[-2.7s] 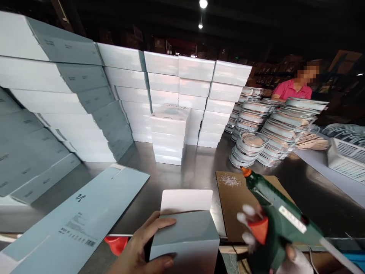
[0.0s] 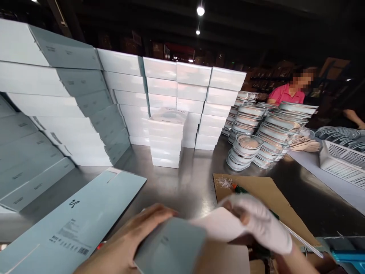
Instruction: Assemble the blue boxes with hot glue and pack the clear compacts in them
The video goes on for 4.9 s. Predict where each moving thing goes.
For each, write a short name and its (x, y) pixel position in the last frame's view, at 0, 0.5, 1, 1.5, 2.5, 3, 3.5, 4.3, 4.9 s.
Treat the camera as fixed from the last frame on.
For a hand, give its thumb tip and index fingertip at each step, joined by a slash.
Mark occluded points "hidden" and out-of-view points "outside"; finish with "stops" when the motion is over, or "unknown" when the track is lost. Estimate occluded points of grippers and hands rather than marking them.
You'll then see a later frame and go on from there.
green hot glue gun: (257, 221) (257, 221) (257, 221) (257, 221) (273, 207) hidden hidden (262, 215) (262, 215)
light blue cardboard box: (191, 245) (164, 213) (188, 219) (183, 211) (184, 209) (189, 195) (189, 206) (187, 205) (184, 204)
bunch of clear oval compacts: (249, 144) (247, 141) (225, 173) (179, 197) hidden hidden hidden hidden hidden
left hand: (156, 263)/(162, 209) (148, 221)/(152, 210) (161, 231)/(175, 191) (157, 224)/(168, 205) (170, 218)/(172, 194) (187, 209)/(189, 187) (181, 212)/(183, 189) (174, 212)/(176, 189) (171, 205)/(173, 195)
right hand: (240, 196)/(223, 198) (255, 136)/(257, 137) (235, 152)/(230, 157) (206, 214)/(201, 188) (275, 224)/(260, 228) unknown

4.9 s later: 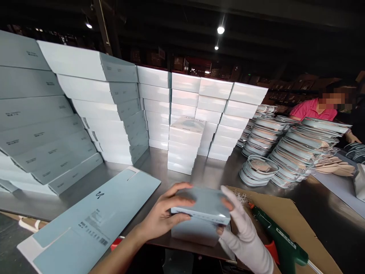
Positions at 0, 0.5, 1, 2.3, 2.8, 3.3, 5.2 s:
light blue cardboard box: (200, 215) (215, 150) (186, 93) (188, 121) stops
light blue cardboard box: (94, 217) (94, 217) (94, 217) (123, 214) (176, 257) (207, 211) (198, 251)
left hand: (187, 214)/(190, 204) (149, 197)/(151, 186) (116, 199)/(120, 193) (102, 195)/(87, 194) unknown
right hand: (223, 225)/(226, 200) (216, 181)/(231, 158) (183, 111)/(196, 80) unknown

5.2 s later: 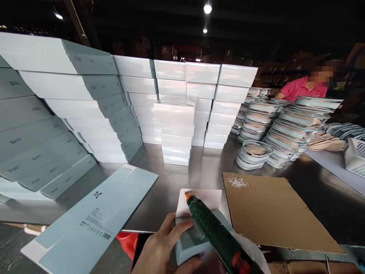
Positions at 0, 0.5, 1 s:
green hot glue gun: hidden (266, 244) (269, 206)
light blue cardboard box: (197, 232) (194, 235) (198, 244)
left hand: (191, 257)/(195, 224) (181, 252)/(181, 223) (179, 264)/(180, 232)

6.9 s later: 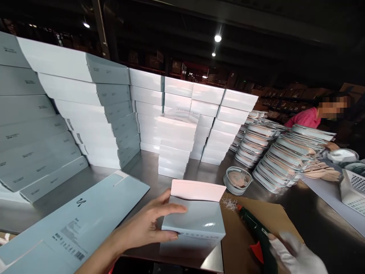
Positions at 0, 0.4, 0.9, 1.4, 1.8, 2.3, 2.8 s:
light blue cardboard box: (194, 225) (195, 226) (193, 221) (240, 129) (176, 98) (179, 110) (179, 110)
light blue cardboard box: (77, 227) (77, 227) (77, 227) (77, 227) (77, 227) (126, 224) (174, 252)
left hand: (175, 236)/(187, 212) (175, 236)/(174, 205) (176, 227)/(180, 218) (131, 195)/(134, 186) (100, 194)/(88, 188) (93, 218)/(75, 213) unknown
right hand: (262, 235)/(260, 223) (220, 239)/(222, 203) (215, 239)/(216, 212) (217, 155)/(239, 125) (179, 130)/(179, 101) (188, 225)/(190, 214) (193, 263)/(183, 260)

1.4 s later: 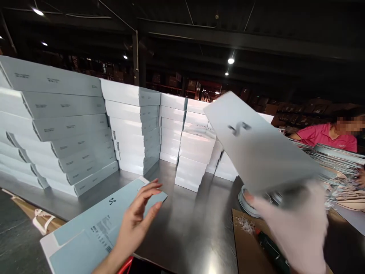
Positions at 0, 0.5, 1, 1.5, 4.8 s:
light blue cardboard box: (257, 148) (199, 118) (201, 128) stops
light blue cardboard box: (103, 227) (103, 227) (150, 228) (193, 262) outside
left hand: (159, 199)/(161, 192) (129, 197)/(119, 191) (127, 216)/(115, 210) unknown
right hand: (236, 170)/(256, 145) (200, 145)/(201, 121) (208, 235)/(211, 224) outside/(203, 271) (296, 271)/outside

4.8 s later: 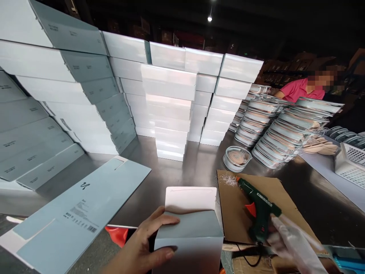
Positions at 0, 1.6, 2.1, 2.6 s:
light blue cardboard box: (189, 232) (159, 205) (173, 201) (195, 201)
bunch of clear oval compacts: (237, 159) (238, 158) (229, 162) (205, 175)
left hand: (169, 249)/(174, 220) (135, 212)/(139, 203) (153, 207)/(158, 186) (176, 204)/(176, 174)
right hand: (268, 205)/(261, 211) (234, 157)/(236, 150) unknown

